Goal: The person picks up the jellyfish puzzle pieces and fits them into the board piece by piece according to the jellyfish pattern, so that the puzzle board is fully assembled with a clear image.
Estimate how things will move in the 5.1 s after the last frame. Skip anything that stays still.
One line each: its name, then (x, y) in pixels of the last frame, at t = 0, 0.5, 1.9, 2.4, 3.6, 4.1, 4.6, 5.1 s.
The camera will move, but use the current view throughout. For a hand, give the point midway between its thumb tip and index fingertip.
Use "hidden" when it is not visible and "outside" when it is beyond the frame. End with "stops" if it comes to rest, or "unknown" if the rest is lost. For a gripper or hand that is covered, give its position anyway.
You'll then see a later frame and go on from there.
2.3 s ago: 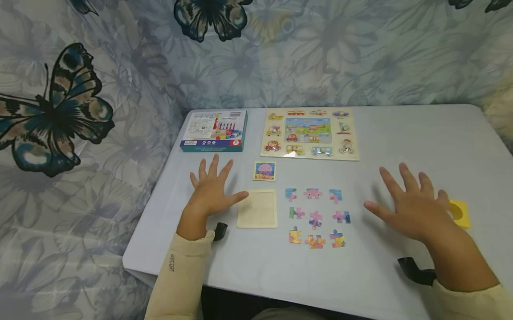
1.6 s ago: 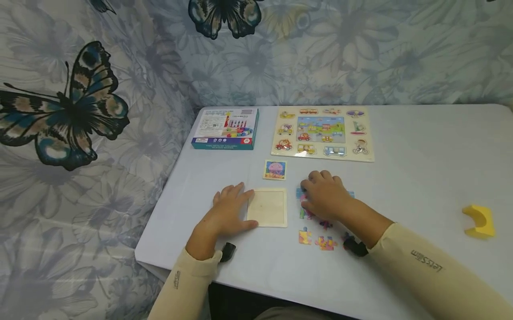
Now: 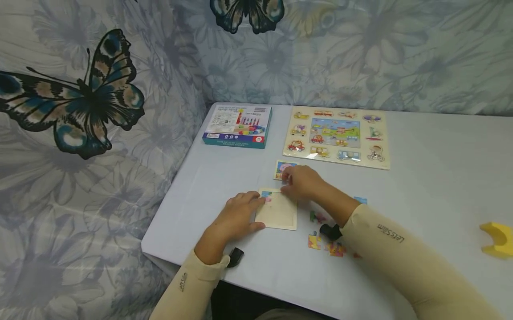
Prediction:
pink jellyfish face puzzle piece: (336, 199) (334, 199) (276, 197) stops
blue corner puzzle piece with pink tab: (361, 201) (361, 201) (361, 201) (361, 201) (351, 200) (291, 197) stops
left hand: (272, 212) (274, 213) (280, 209) (280, 209) (285, 213) stops
right hand: (290, 188) (341, 201) (285, 197) (294, 191) (355, 204) (300, 197) (295, 195) (305, 200)

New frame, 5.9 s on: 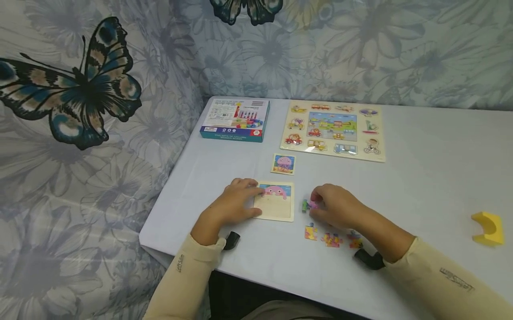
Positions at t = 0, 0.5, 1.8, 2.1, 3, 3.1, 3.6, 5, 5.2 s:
green and pink edge puzzle piece: (309, 206) (268, 199) (264, 198) stops
pink and dark blue center puzzle piece: (333, 219) (333, 219) (333, 219) (333, 219) (333, 219) (333, 217) (333, 215) (273, 199) (272, 198)
right hand: (317, 209) (278, 202) (274, 193) (274, 194) (331, 209) (338, 217) (339, 218) (280, 197) (279, 197)

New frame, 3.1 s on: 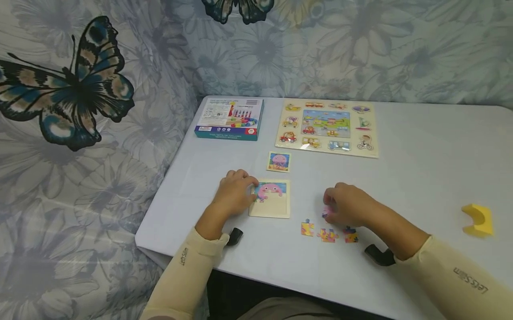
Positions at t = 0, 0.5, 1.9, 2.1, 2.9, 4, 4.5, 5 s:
pink and dark blue center puzzle piece: (328, 212) (328, 211) (268, 197) stops
pink and dark blue edge puzzle piece: (356, 214) (356, 214) (356, 214) (356, 214) (356, 214) (356, 214) (356, 214) (349, 205)
left hand: (265, 191) (271, 192) (272, 193) (273, 194) (273, 194) (273, 193) (279, 192) (279, 193)
right hand: (333, 213) (334, 214) (276, 195) (275, 194) (276, 191) (285, 185) (353, 209) (353, 208)

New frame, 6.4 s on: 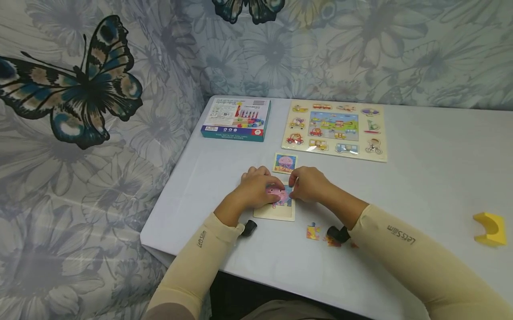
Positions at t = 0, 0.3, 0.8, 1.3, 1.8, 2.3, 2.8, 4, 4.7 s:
yellow corner puzzle piece with blue tab: (313, 232) (313, 232) (312, 232) (297, 220) (263, 207) stops
orange and pink edge puzzle piece: (333, 241) (333, 241) hidden hidden hidden hidden hidden (329, 237) (321, 232)
left hand: (289, 195) (289, 195) (290, 195) (276, 186) (271, 189) (271, 188) (272, 188) (272, 185) (276, 205)
right hand: (298, 194) (301, 194) (323, 238) (309, 225) (273, 212) (272, 213) (274, 215) (333, 234) (332, 235)

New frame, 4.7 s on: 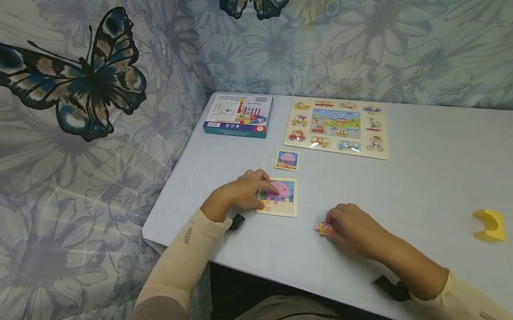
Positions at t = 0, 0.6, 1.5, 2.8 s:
orange and pink edge puzzle piece: (324, 228) (273, 205) (276, 206) (277, 208)
left hand: (279, 202) (278, 200) (282, 200) (292, 203)
right hand: (335, 231) (283, 210) (289, 209) (339, 224)

